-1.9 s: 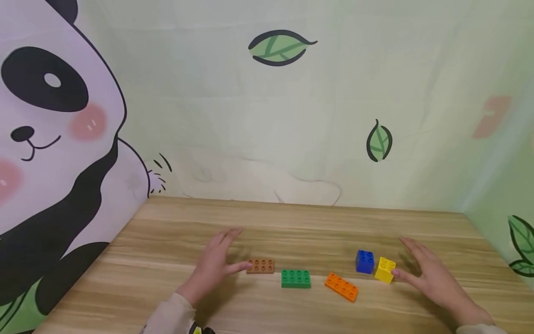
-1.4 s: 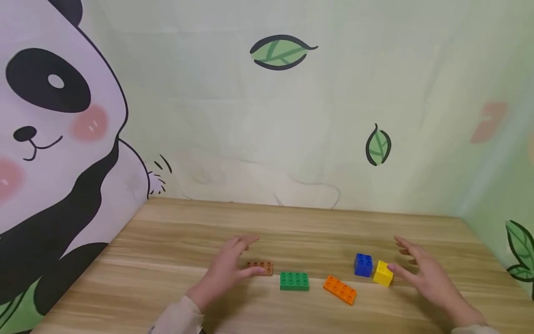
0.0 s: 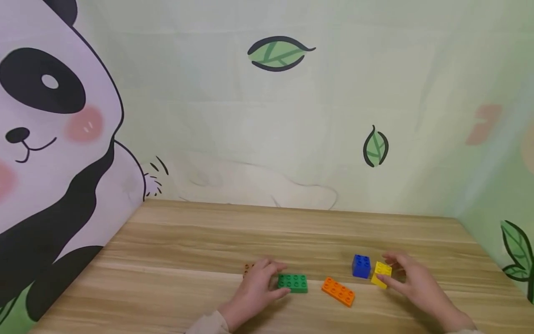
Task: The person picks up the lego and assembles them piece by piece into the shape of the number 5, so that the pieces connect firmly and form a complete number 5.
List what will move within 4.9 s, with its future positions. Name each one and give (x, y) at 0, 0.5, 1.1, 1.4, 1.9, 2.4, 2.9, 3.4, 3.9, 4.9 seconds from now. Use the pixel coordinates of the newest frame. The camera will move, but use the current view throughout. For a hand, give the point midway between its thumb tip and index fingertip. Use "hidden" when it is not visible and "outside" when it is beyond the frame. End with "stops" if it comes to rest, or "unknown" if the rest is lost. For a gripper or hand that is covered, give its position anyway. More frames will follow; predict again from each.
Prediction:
yellow square brick: (381, 275) (381, 275) (381, 274) (382, 273) (384, 272) (391, 266) (387, 261) (379, 254) (364, 254) (324, 263)
right hand: (366, 259) (366, 263) (367, 264) (367, 265) (370, 263) (375, 256) (373, 251) (364, 246) (350, 245) (312, 252)

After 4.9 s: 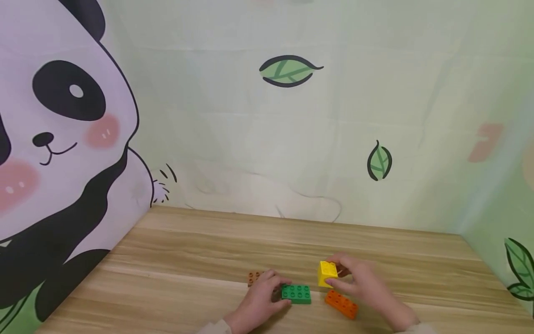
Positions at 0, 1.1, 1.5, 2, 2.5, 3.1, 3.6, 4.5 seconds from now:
yellow square brick: (328, 274) (310, 282) (309, 283) (308, 284) (306, 285) stops
right hand: (317, 263) (300, 270) (299, 271) (298, 271) (297, 273) stops

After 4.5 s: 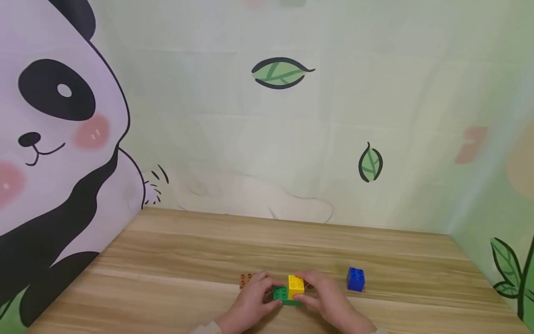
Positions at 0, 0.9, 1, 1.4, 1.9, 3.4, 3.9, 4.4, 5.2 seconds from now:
brown flat brick: (245, 279) (245, 279) (245, 279) (245, 279) (245, 279) (245, 279) (256, 279) (256, 275) (265, 270)
left hand: (280, 285) (281, 285) (281, 285) (281, 282) (277, 275) (257, 269) (257, 269) (257, 267) (267, 261)

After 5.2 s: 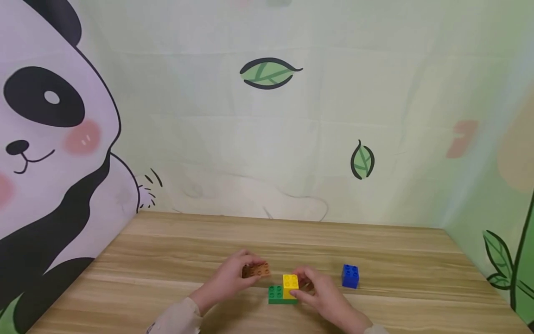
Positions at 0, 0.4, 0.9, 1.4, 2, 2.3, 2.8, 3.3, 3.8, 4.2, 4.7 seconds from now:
brown flat brick: (258, 270) (265, 268) (273, 271) (281, 275) (284, 278) stops
left hand: (262, 262) (269, 259) (277, 263) (282, 266) (284, 269) (285, 269) (287, 270) stops

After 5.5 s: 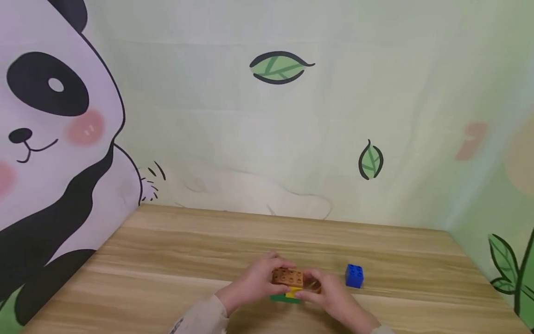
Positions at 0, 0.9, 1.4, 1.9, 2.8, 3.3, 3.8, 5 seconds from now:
left hand: (289, 270) (279, 261) (276, 264) (276, 268) stops
right hand: (290, 276) (305, 262) (320, 255) (334, 252) (342, 258) (342, 265) (343, 267) (339, 262)

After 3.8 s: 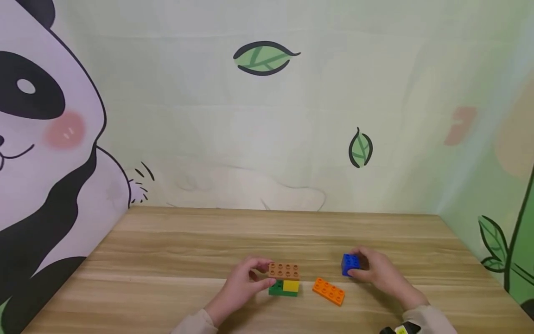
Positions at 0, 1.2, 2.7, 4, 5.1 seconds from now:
blue square brick: (350, 265) (345, 263) (316, 257) (275, 263) (270, 266)
right hand: (338, 257) (334, 252) (309, 246) (272, 250) (268, 253)

